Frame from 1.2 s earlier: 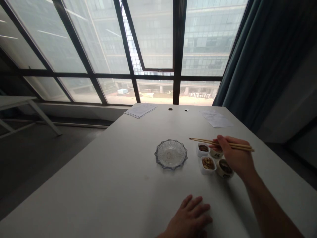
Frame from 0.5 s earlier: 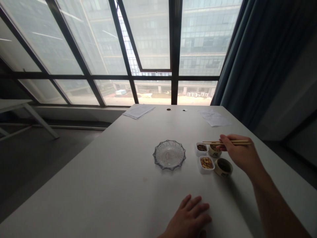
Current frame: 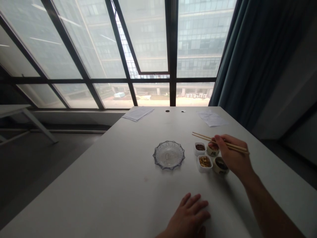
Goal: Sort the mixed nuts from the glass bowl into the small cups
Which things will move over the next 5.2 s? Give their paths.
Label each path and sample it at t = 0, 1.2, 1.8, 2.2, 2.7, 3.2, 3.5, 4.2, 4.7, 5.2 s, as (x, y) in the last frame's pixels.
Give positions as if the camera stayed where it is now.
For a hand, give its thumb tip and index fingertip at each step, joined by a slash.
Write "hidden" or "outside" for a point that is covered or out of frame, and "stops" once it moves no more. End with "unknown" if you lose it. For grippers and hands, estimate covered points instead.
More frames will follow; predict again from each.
pair of wooden chopsticks: (221, 143) outside (268, 222) outside outside outside outside (254, 186) (246, 179) (249, 180)
left hand: (207, 230)/(209, 218) (194, 206)/(200, 197) (197, 213)/(204, 198) (199, 212)/(204, 199) (194, 205)/(195, 186) stops
right hand: (215, 136)/(213, 141) (256, 194)/(247, 181) (243, 189)/(230, 178) (234, 197)/(220, 184) (198, 201)/(193, 183) unknown

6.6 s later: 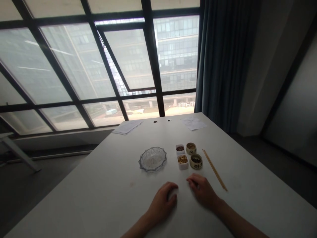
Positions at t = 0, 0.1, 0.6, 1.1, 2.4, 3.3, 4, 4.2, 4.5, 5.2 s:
small square plastic cup: (180, 149) (180, 149) (180, 149) (180, 149) (180, 149) hidden (168, 141) (153, 152) (145, 155) (141, 149)
round ceramic cup with black lettering: (196, 161) (196, 161) (196, 161) (196, 161) (196, 161) (197, 162) (200, 156) (183, 149) (159, 154) (156, 146)
left hand: (172, 196)/(177, 188) (171, 193)/(176, 184) (185, 170)/(175, 155) (184, 164)/(180, 155) (183, 166)/(179, 157) unknown
right hand: (189, 180)/(186, 184) (189, 181)/(187, 185) (192, 177)/(189, 181) (191, 179)/(188, 182) (200, 161)/(203, 151) (194, 167)/(199, 153) (195, 159)/(201, 151) (182, 156)/(184, 144) (163, 159)/(156, 152) (162, 150)/(150, 143)

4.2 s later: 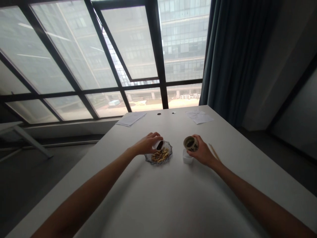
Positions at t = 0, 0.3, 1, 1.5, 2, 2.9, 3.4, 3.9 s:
small square plastic cup: (159, 145) (150, 148) (145, 142) (148, 146) (152, 145) (146, 140) (141, 147) (144, 149)
round ceramic cup with black lettering: (191, 143) (165, 147) (162, 139) (166, 140) (162, 144) (159, 148) (161, 143) (170, 146)
left hand: (156, 149)/(164, 140) (146, 150)/(156, 148) (148, 146)/(148, 137) (150, 152)/(148, 140) (153, 146)/(151, 139) (148, 143)/(143, 134) (143, 147)/(140, 144) (148, 152)/(142, 143)
right hand: (189, 150)/(191, 138) (169, 153)/(162, 145) (168, 143)/(156, 136) (166, 148)/(164, 134) (165, 151)/(157, 142) (157, 151)/(159, 142) (156, 144)/(161, 141) (170, 135)/(164, 146)

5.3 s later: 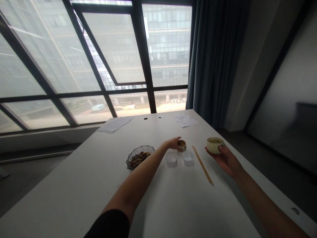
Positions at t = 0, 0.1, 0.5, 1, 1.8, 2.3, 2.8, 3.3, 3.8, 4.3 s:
small square plastic cup: (171, 159) (171, 159) (171, 159) (171, 159) (171, 159) (171, 159) (171, 159) (172, 149) stops
small square plastic cup: (188, 158) (188, 158) (188, 158) (188, 158) (188, 158) (188, 158) (188, 158) (188, 158) (188, 158) (175, 160)
round ceramic cup with black lettering: (215, 145) (215, 146) (214, 148) (211, 153) (211, 161) (214, 160) (217, 158) (214, 159) (215, 158) (212, 159)
round ceramic cup with black lettering: (181, 145) (181, 145) (177, 139) (151, 137) (143, 144) (178, 143) (185, 145) stops
left hand: (183, 144)/(182, 140) (184, 144)/(183, 141) (180, 139)/(179, 136) (155, 139)/(155, 134) (144, 149)/(149, 142) (181, 142)/(181, 139) (182, 142)/(183, 138) (175, 147)/(176, 143) (190, 163)/(193, 150) (176, 151)/(176, 143)
right hand: (219, 146)/(217, 139) (220, 147)/(217, 141) (218, 149)/(216, 142) (217, 154)/(212, 147) (217, 162)/(209, 155) (221, 161)/(213, 155) (224, 159)/(216, 154) (221, 160)/(212, 154) (221, 159)/(215, 155) (219, 160)/(212, 157)

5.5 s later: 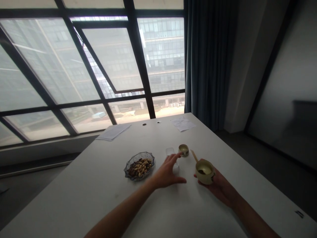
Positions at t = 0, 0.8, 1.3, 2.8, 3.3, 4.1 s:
pair of wooden chopsticks: (195, 157) (202, 171) (207, 168) (138, 170) (153, 159) (151, 163)
round ceramic cup with black lettering: (205, 172) (171, 191) (156, 197) (132, 170) (133, 164) (131, 164)
left hand: (186, 184)/(183, 154) (178, 208)/(172, 177) (161, 213)/(156, 182) (130, 174)/(132, 161) (131, 163)/(142, 160) (133, 166)/(132, 155)
right hand: (214, 177)/(203, 161) (205, 171)/(201, 174) (208, 167)/(206, 168) (141, 173)/(140, 179) (153, 157)/(152, 165) (146, 163)/(144, 170)

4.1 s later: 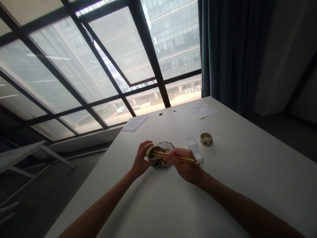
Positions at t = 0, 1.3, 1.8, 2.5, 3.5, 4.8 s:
pair of wooden chopsticks: (176, 157) (199, 178) (188, 151) (176, 155) outside outside
round ceramic cup with black lettering: (154, 153) (176, 170) (168, 162) (178, 178) (219, 153) (215, 155)
left hand: (156, 155)/(153, 145) (183, 184)/(175, 157) (172, 172)/(170, 153) (178, 186)/(184, 171) (223, 152)/(221, 146) (220, 150)/(218, 143)
right hand: (169, 154)/(168, 161) (188, 171)/(193, 184) (183, 140)/(185, 149) (172, 155)/(173, 157) outside outside/(313, 175)

